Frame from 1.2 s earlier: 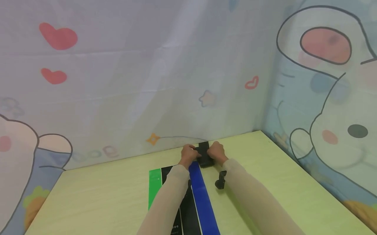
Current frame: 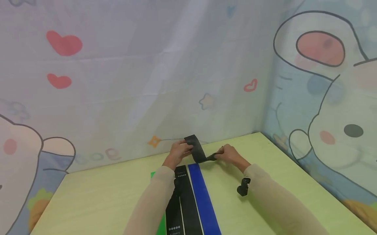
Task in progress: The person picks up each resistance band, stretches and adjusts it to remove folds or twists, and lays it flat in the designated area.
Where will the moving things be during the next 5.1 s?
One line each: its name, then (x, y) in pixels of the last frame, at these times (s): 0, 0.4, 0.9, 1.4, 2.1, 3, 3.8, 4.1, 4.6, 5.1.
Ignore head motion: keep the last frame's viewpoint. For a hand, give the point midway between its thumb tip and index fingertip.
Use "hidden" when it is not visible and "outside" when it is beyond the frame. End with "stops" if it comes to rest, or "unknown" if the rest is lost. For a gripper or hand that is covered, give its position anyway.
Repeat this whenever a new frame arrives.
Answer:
black resistance band: (200, 155) (201, 156) (207, 160) (209, 167) (213, 184) (215, 190) stops
left hand: (190, 142) (186, 140) (187, 141) (191, 142) (198, 153) (200, 156) (199, 158) stops
right hand: (213, 154) (216, 162) (217, 168) (218, 180) (221, 199) (223, 205) (222, 206) (222, 207) (222, 207) (224, 211)

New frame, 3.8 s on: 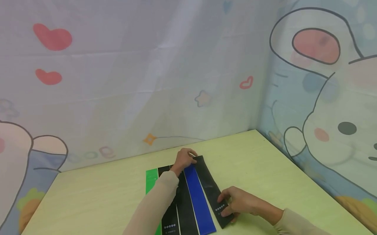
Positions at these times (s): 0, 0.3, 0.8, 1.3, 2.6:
right hand: (217, 204) (218, 205) (217, 204) (219, 209) (221, 211)

